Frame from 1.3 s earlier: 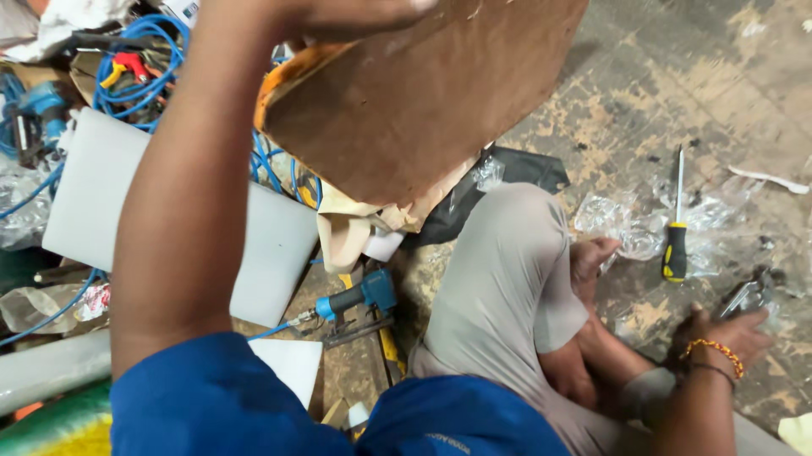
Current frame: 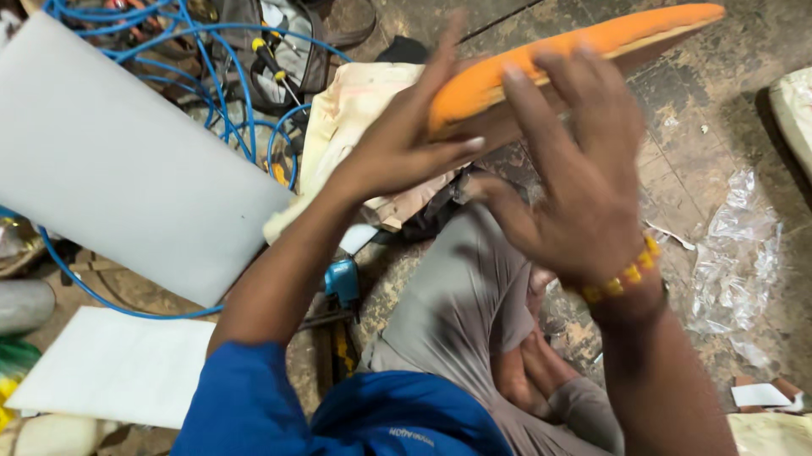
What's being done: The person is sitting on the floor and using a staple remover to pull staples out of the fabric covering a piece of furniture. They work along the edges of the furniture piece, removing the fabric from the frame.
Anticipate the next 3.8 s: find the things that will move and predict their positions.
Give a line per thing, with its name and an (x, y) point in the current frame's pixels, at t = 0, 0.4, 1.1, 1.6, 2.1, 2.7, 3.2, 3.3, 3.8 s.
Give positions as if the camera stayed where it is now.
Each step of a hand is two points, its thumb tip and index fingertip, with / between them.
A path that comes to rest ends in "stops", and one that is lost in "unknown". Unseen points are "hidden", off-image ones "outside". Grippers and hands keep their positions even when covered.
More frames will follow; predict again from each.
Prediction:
wooden board with orange padding: (558, 82) (583, 54) (613, 66) (637, 35) (678, 62) (701, 138) (691, 144) (677, 138) (683, 153)
cream fabric cover: (349, 127) (349, 127) (371, 93) (365, 76) (396, 48) (488, 55) (491, 65) (495, 64) (518, 102)
left hand: (475, 152)/(457, 23) (528, 136)/(514, 7) (406, 147)/(404, 146) (415, 64)/(408, 64) (504, 61)/(472, 17) (701, 69)/(629, 36) (702, 65)/(629, 49) (687, 63)/(624, 52) (654, 56)/(598, 59)
right hand: (480, 186)/(525, 93) outside outside outside outside (805, 225)/outside (670, 116)/(754, 70) (669, 118)/(754, 64) (664, 118)/(749, 71)

